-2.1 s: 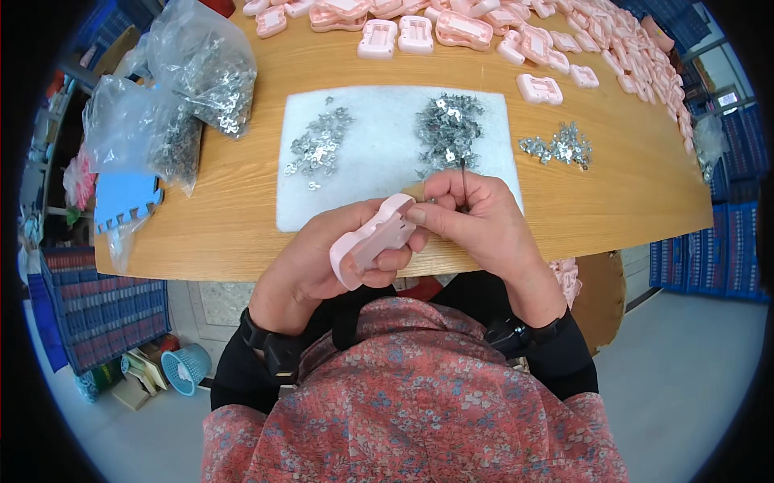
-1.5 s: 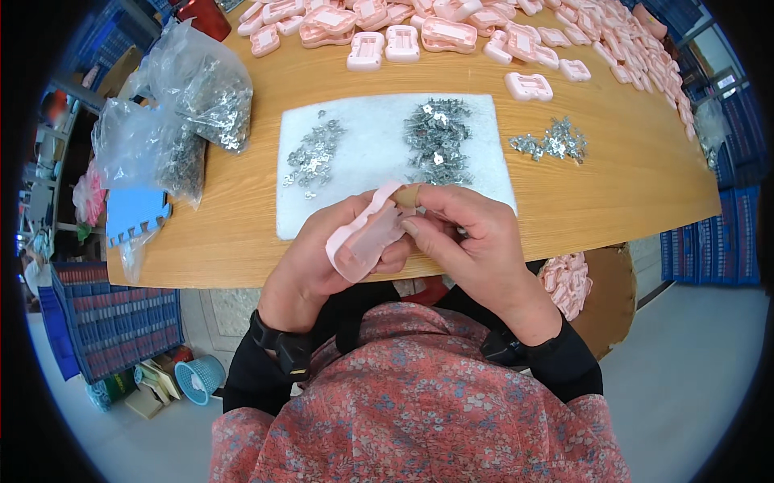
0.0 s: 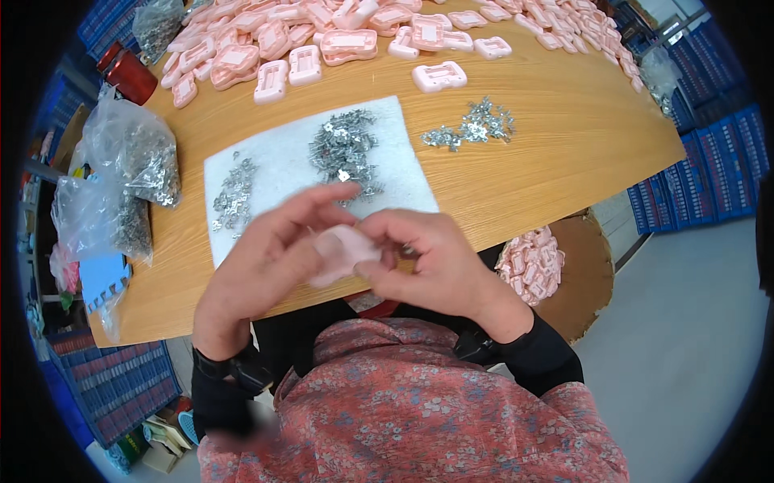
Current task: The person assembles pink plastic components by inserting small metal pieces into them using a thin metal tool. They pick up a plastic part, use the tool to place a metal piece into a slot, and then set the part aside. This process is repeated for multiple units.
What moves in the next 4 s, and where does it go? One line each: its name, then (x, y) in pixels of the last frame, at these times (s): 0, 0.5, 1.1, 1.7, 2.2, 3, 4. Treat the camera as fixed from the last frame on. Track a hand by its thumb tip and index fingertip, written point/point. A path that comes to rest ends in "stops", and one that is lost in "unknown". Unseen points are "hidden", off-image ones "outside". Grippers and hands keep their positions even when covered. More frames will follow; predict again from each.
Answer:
pink plastic battery housing: (342, 254) (331, 255) (346, 196) (345, 222) (350, 234) (363, 245) (346, 240)
small thin screwdriver: (399, 251) (426, 131) (423, 178) (417, 186) (382, 199) (399, 206) (377, 198)
small metal battery contact: hidden hidden (389, 183) (376, 188) (349, 205) (366, 220) (348, 215)
left hand: (331, 237)/(350, 194) (319, 213)/(369, 216) (381, 192)/(371, 154) (334, 177)/(372, 171) (321, 185)/(374, 199) (339, 192)/(379, 190) (321, 192)/(368, 195)
right hand: (364, 271)/(357, 243) (433, 138)/(434, 126) (401, 186)/(414, 178) (387, 193)/(391, 193) (368, 213)/(376, 198) (372, 216)/(371, 208) (389, 203)/(390, 201)

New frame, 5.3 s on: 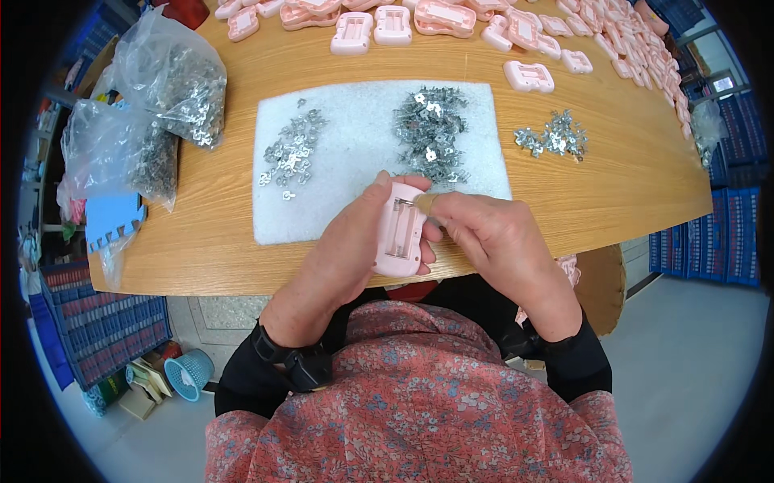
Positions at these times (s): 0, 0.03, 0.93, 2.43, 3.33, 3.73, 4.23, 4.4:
pink plastic battery housing: (400, 229) (401, 229) (403, 229) (400, 226) (403, 228) (413, 237) (429, 245) (395, 218)
small thin screwdriver: (428, 213) (428, 212) (431, 214) (437, 215) (435, 218) (465, 205) (464, 197) (489, 175)
small metal battery contact: (404, 204) (404, 204) (407, 204) (406, 202) (407, 203) (419, 212) hidden hidden
left hand: (379, 175)/(428, 188) (378, 174)/(428, 188) (382, 174)/(429, 189) (379, 172)/(427, 185) (383, 174)/(426, 185) (394, 181)/(435, 184) (412, 216)/(435, 184) (408, 189)/(432, 174)
right hand: (448, 226)/(439, 214) (448, 225)/(439, 213) (448, 221)/(440, 213) (451, 223)/(439, 211) (455, 225)/(445, 211) (439, 209)/(434, 202) (460, 207)/(447, 194) (473, 200)/(457, 189)

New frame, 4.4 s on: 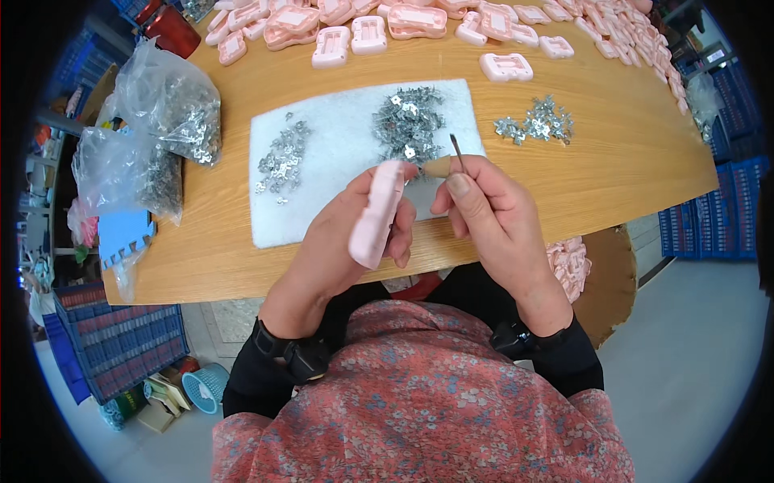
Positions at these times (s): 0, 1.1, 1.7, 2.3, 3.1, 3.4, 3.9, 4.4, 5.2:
pink plastic battery housing: (377, 214) (390, 228) (590, 276) hidden hidden hidden hidden hidden hidden
pink plastic battery housing: (331, 46) (331, 46) (331, 46) (348, 42) (279, 68) (279, 207) (308, 243) (299, 244) (370, 194)
small thin screwdriver: (461, 163) (466, 206) (564, 261) (604, 286) (584, 311) (544, 228) (490, 167) (491, 153) (459, 177)
small metal spring contact: hidden hidden hidden hidden hidden hidden hidden (463, 162) (414, 185)
left hand: (385, 185)/(411, 170) (395, 188)/(444, 174) (421, 94)/(417, 82) (349, 54)/(327, 34) (291, 56)/(302, 47) (287, 199)/(308, 163) (320, 245)/(341, 217) (314, 241)/(336, 220) (406, 196)/(404, 162)
right hand: (446, 189)/(432, 180) (436, 217)/(439, 199) (605, 270)/(600, 271) (596, 282)/(592, 281) (564, 309)/(548, 297) (526, 227)/(524, 215) (471, 180)/(475, 164) (467, 169)/(475, 164) (432, 194)/(439, 182)

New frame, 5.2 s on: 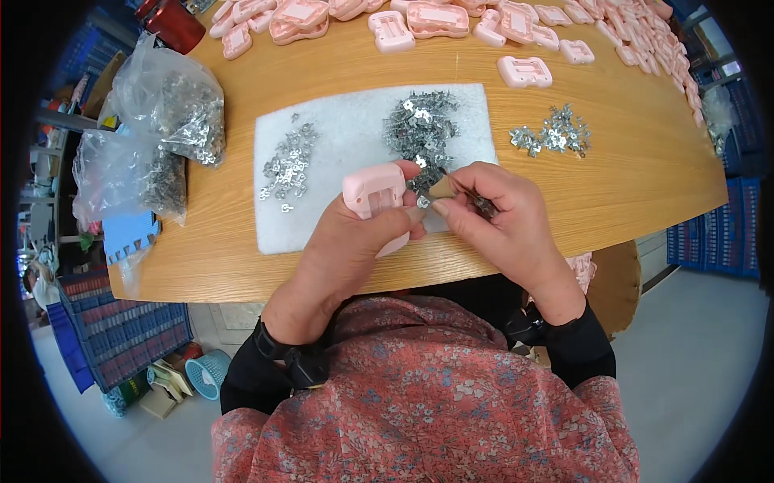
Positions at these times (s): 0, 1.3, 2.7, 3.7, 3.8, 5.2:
pink plastic battery housing: (377, 206) (369, 231) (394, 239) (361, 233) (358, 233) (242, 245)
small thin screwdriver: (470, 196) (410, 199) (441, 184) (445, 175) (444, 174) (333, 179)
small metal spring contact: (423, 202) (382, 203) hidden hidden hidden hidden
left hand: (415, 213)/(414, 173) (359, 172)/(414, 202) (392, 212)/(408, 180) (371, 193)/(421, 194) (369, 193)/(420, 195) (220, 214)/(267, 184)
right hand: (441, 212)/(450, 199) (400, 208)/(406, 200) (414, 203)/(417, 180) (405, 204)/(418, 200) (405, 204)/(418, 199) (313, 187)/(315, 188)

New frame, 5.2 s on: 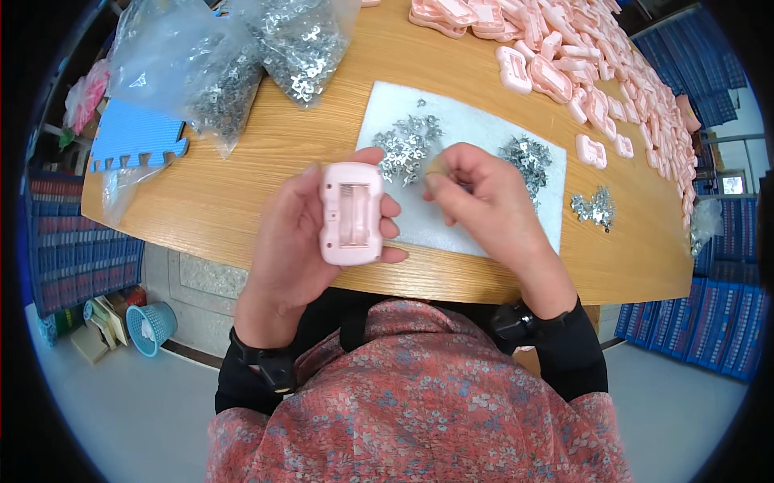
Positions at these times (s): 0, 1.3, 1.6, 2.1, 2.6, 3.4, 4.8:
pink plastic battery housing: (352, 214) (433, 228) (440, 234) (455, 237) (462, 249) (434, 227) (486, 239)
small thin screwdriver: (460, 182) (482, 212) (493, 202) (515, 191) (527, 200) (524, 214) (584, 232)
small flat metal contact: (422, 181) (451, 207) hidden hidden hidden hidden hidden
left hand: (312, 163)/(378, 155) (421, 173)/(462, 184) (433, 184)/(456, 184) (446, 198)/(452, 177) (464, 217)/(469, 205) (457, 193)/(482, 202) (510, 241)/(502, 219)
right hand: (435, 182)/(433, 183) (463, 215)/(469, 206) (470, 220)/(476, 208) (481, 212)/(475, 201) (497, 210)/(490, 201) (493, 211)/(495, 199) (577, 228)/(581, 226)

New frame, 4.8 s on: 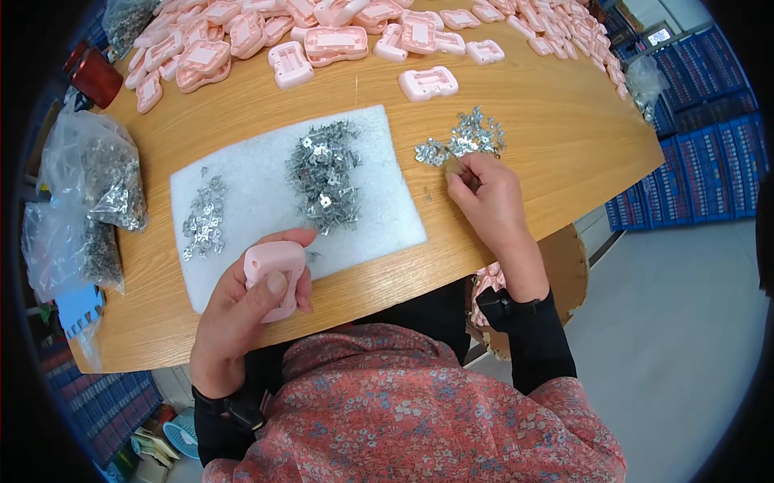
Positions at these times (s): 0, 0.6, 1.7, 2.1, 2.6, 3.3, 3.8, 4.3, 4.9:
pink plastic battery housing: (275, 279) (283, 275) (286, 243) (283, 242) (295, 255) (308, 263) (309, 268) (314, 272) (318, 276)
small thin screwdriver: (467, 176) (448, 203) (351, 196) (355, 205) (350, 203) (330, 234) (342, 221) (341, 227) (339, 230)
small metal battery contact: (427, 194) (427, 213) (328, 222) (332, 236) (322, 218) (314, 235) (318, 237) (323, 243) (328, 243)
left hand: (281, 276)/(308, 237) (291, 266)/(312, 230) (307, 235)/(306, 192) (306, 232)/(302, 192) (258, 210)/(316, 199) (274, 215)/(325, 211) (272, 216)/(319, 205) (275, 217)/(321, 208) (282, 220)/(330, 212)
right hand: (453, 177)/(459, 171) (438, 214)/(445, 208) (325, 227)/(333, 230) (330, 235)/(328, 231) (324, 232)/(323, 224) (316, 242)/(326, 226) (314, 241)/(317, 229) (314, 245)/(318, 234) (312, 243)/(313, 239)

